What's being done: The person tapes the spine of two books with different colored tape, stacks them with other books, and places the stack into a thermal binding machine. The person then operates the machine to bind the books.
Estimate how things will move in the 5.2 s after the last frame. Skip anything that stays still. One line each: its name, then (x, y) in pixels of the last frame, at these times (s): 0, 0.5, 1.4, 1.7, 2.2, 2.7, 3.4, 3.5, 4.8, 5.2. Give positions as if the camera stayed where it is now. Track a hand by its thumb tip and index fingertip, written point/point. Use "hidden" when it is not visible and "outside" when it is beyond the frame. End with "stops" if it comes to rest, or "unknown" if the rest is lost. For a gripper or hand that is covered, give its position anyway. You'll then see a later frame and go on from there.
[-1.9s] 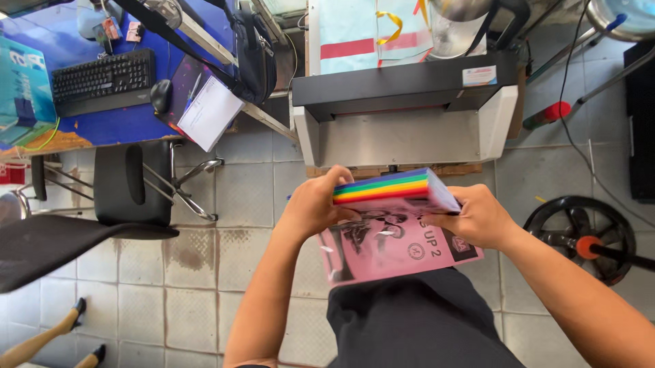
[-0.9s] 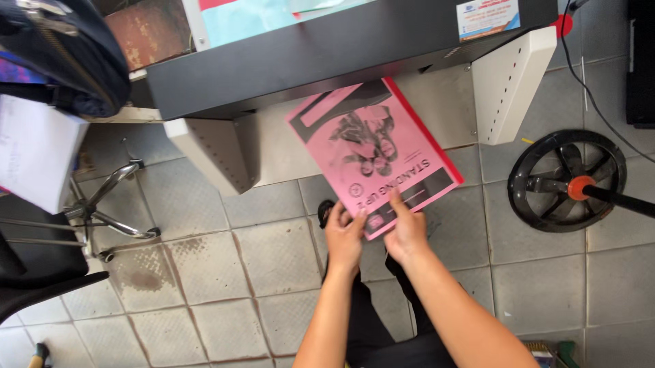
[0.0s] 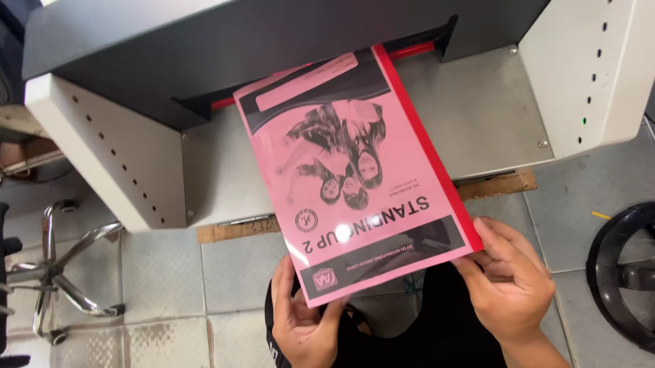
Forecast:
stack of pink-covered books: (355, 174) (357, 147) (354, 87) (352, 87) (358, 86) (363, 83) (361, 83) (363, 82) (368, 87) (365, 82)
left hand: (346, 294)/(291, 255) (324, 252)/(285, 218) (319, 145)/(287, 111) (317, 143)/(286, 129) (319, 141)/(293, 133) (323, 138)/(293, 134) (325, 135)/(287, 106) (325, 133)/(288, 105) (338, 131)/(316, 101) (335, 134)/(301, 100)
right hand: (456, 253)/(477, 221) (454, 219)/(474, 192) (417, 109)/(446, 68) (415, 108)/(440, 66) (423, 110)/(441, 77) (431, 106)/(446, 75) (433, 94)/(446, 70) (436, 92)/(448, 68) (477, 110)/(486, 105) (448, 93)/(463, 79)

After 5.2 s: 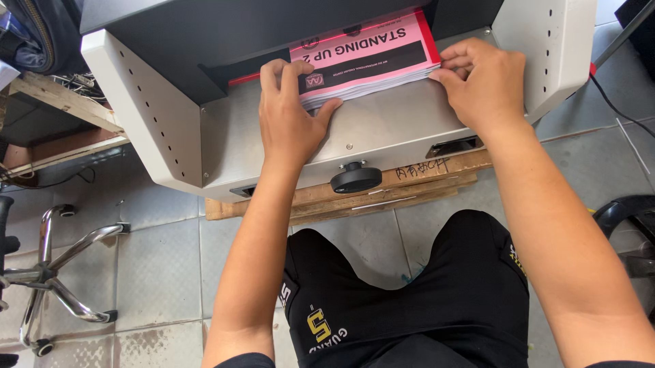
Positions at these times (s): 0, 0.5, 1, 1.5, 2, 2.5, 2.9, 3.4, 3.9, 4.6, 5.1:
stack of pink-covered books: (363, 58) (365, 60) (364, 59) (365, 57) (366, 58) (367, 53) (367, 53) (365, 51) (364, 48) stops
left hand: (337, 104)/(309, 68) (308, 111)/(305, 84) (326, 107)/(303, 78) (330, 103)/(298, 73) (336, 104)/(312, 68) (339, 94)/(319, 19) (334, 89)/outside (334, 84)/(321, 2) (338, 80)/outside (330, 69)/outside (328, 60)/outside
right hand: (434, 71)/(446, 58) (440, 76)/(447, 62) (434, 103)/(446, 99) (375, 173)/(357, 182) (398, 186)/(380, 178) (387, 206)/(398, 172) (376, 215)/(401, 171) (372, 218)/(409, 167) (364, 224)/(403, 168) (375, 221)/(403, 167) (379, 226)/(408, 170)

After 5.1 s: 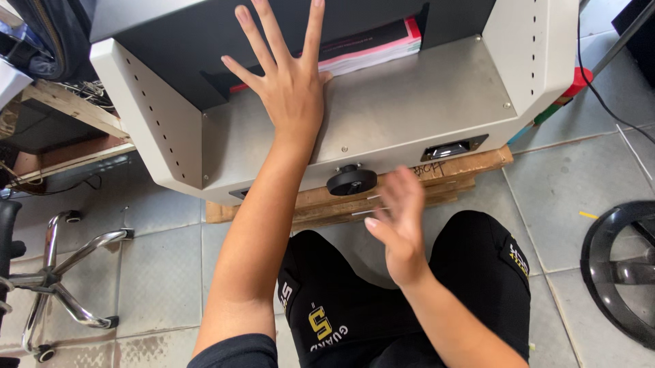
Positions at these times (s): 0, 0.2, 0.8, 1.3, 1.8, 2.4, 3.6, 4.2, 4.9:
left hand: (325, 67)/outside (326, 63)/outside (330, 55)/outside (323, 54)/outside (301, 38)/outside (302, 33)/outside (332, 34)/outside (280, 28)/outside (272, 40)/outside
right hand: (375, 228)/(403, 173) (370, 235)/(402, 178) (364, 231)/(388, 175) (361, 232)/(403, 173) (358, 233)/(393, 176) (351, 231)/(379, 181) (379, 39)/(407, 33) (377, 38)/(400, 35) (394, 26)/(405, 29)

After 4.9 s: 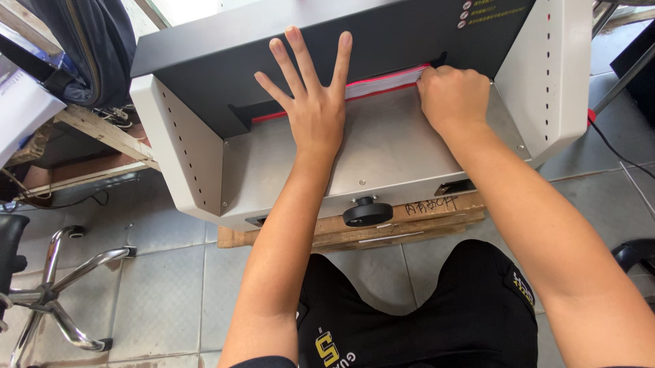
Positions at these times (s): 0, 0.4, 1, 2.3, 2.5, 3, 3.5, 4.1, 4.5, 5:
left hand: (298, 79)/outside (290, 79)/outside (290, 73)/outside (287, 71)/outside (291, 67)/outside (289, 67)/outside (350, 73)/outside (356, 81)/(354, 5) (357, 79)/(356, 1) (358, 77)/outside
right hand: (411, 69)/(421, 72) (420, 68)/(427, 75) (425, 67)/(432, 78) (417, 69)/(440, 81) (418, 69)/(441, 81) (416, 64)/(439, 78) (408, 109)/(430, 128) (385, 204)/(376, 228) (395, 200)/(364, 229) (400, 201)/(358, 228)

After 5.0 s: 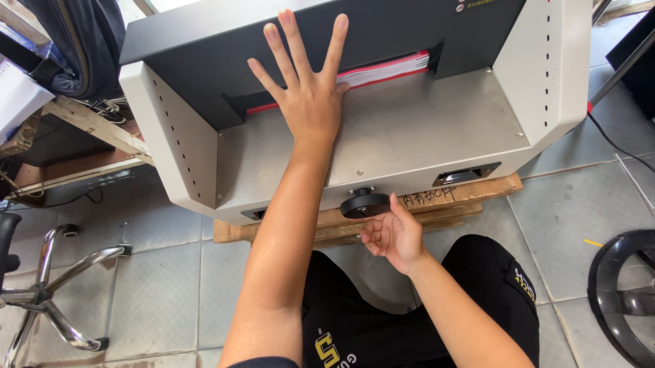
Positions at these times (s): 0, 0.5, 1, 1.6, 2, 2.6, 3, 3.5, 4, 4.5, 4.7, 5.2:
left hand: (354, 66)/outside (353, 67)/outside (353, 67)/outside (331, 59)/outside (324, 58)/outside (340, 60)/outside (222, 178)/(155, 176) (273, 203)/(222, 190) (270, 205)/(228, 196) (269, 206)/(222, 193) (240, 217)/(200, 207) (324, 96)/(318, 75)
right hand: (398, 193)/(356, 222) (399, 194)/(350, 218) (399, 201)/(350, 218) (401, 203)/(352, 216) (407, 206)/(360, 216) (400, 217)/(378, 215) (499, 190)/(549, 164) (467, 171)/(525, 133) (469, 172)/(524, 137) (467, 171)/(522, 137) (466, 172)/(524, 136) (465, 167)/(534, 125)

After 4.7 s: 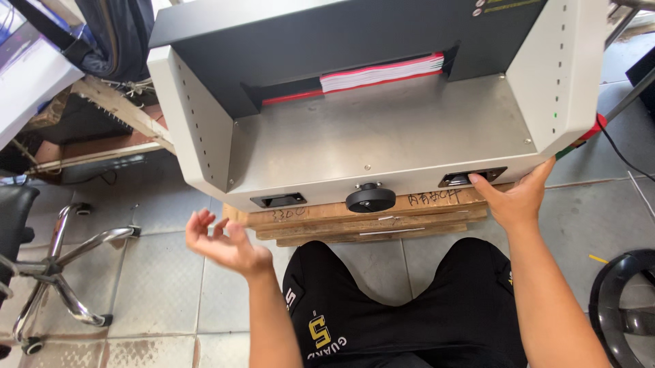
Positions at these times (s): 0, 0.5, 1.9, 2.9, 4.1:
left hand: (249, 203)/(212, 191) (339, 91)/(334, 71) (352, 80)/(346, 83) (350, 92)/(317, 58) (222, 186)/(184, 179)
right hand: (473, 177)/(534, 145) (473, 171)/(544, 134) (489, 183)/(536, 128) (492, 186)/(533, 130) (479, 181)/(543, 139)

